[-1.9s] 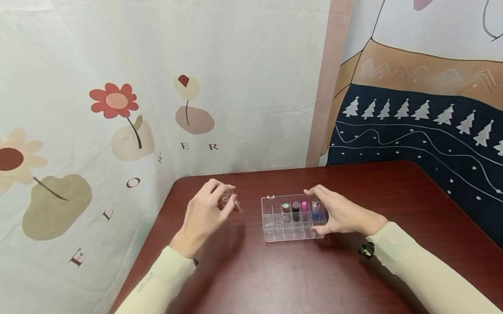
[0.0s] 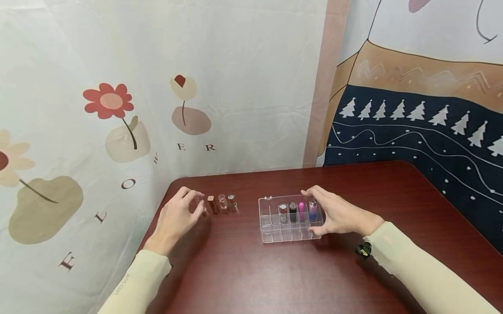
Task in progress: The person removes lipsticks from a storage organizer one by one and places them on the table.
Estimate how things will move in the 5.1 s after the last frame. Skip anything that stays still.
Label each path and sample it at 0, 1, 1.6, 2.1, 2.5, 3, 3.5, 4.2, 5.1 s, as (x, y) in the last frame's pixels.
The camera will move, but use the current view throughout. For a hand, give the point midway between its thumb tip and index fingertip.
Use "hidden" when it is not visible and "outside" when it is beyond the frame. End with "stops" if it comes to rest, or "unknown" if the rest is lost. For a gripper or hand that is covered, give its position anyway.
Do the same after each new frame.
left hand: (193, 201) (193, 200) (193, 200) (201, 195) (231, 195) (254, 200) (271, 205) (278, 205) (278, 209)

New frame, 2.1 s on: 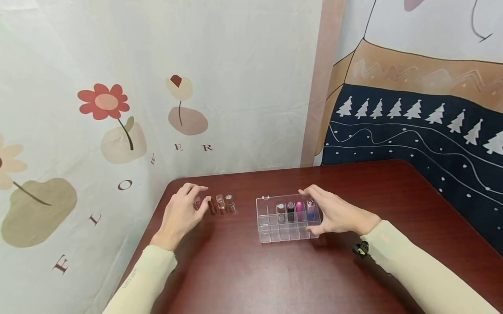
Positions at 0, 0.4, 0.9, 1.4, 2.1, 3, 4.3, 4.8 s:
left hand: (199, 195) (228, 195) (252, 200) (269, 205) (276, 205) (276, 209) (277, 207) (275, 204)

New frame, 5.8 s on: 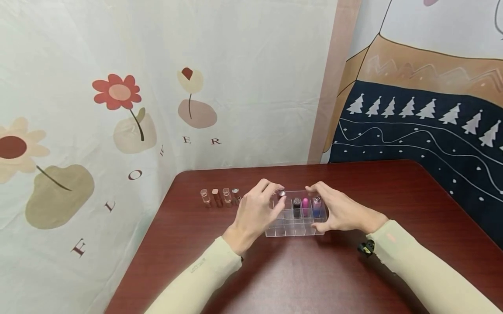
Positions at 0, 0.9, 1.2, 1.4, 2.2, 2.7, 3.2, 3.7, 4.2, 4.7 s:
silver-topped lipstick: (280, 197) (262, 192) (256, 192) (250, 191) (237, 194) (236, 199) (234, 202) (234, 205) stops
left hand: (275, 194) (258, 190) (251, 190) (246, 189) (233, 193) (231, 198) (228, 201) (227, 204) (226, 204) (233, 197)

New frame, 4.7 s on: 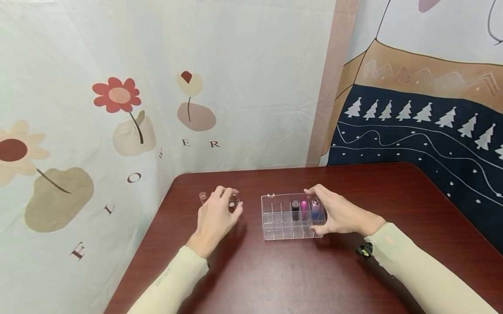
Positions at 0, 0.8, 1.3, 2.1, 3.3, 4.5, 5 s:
black lipstick: (296, 210) (296, 210) (296, 210) (296, 208) (293, 204) (283, 201) (275, 201)
left hand: (232, 200) (287, 204) (292, 206) (291, 206) (290, 202) (279, 200) (271, 199)

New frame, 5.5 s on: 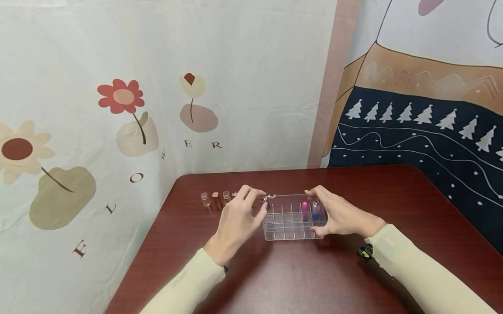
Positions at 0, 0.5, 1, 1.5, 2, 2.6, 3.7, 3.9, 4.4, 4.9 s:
black lipstick: (263, 201) (252, 202) (241, 205) (229, 206) (223, 208) (223, 208) (226, 210) stops
left hand: (258, 201) (247, 201) (236, 203) (225, 207) (217, 207) (215, 208) (217, 206) (216, 204) (232, 195) (263, 198)

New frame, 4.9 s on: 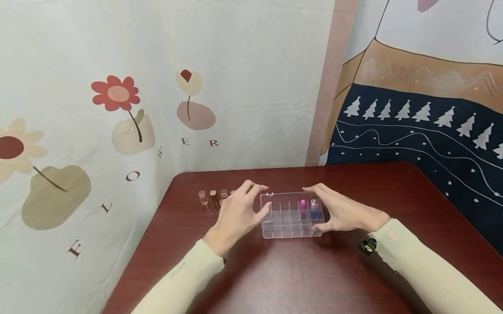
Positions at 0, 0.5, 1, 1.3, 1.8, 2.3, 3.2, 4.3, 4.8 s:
bright pink lipstick: (303, 207) (303, 207) (303, 207) (303, 207) (303, 205) (303, 206) (304, 205) (302, 200) (295, 198)
left hand: (261, 196) (283, 198) (296, 201) (299, 203) (298, 206) (296, 206) (297, 204) (297, 200) (290, 197)

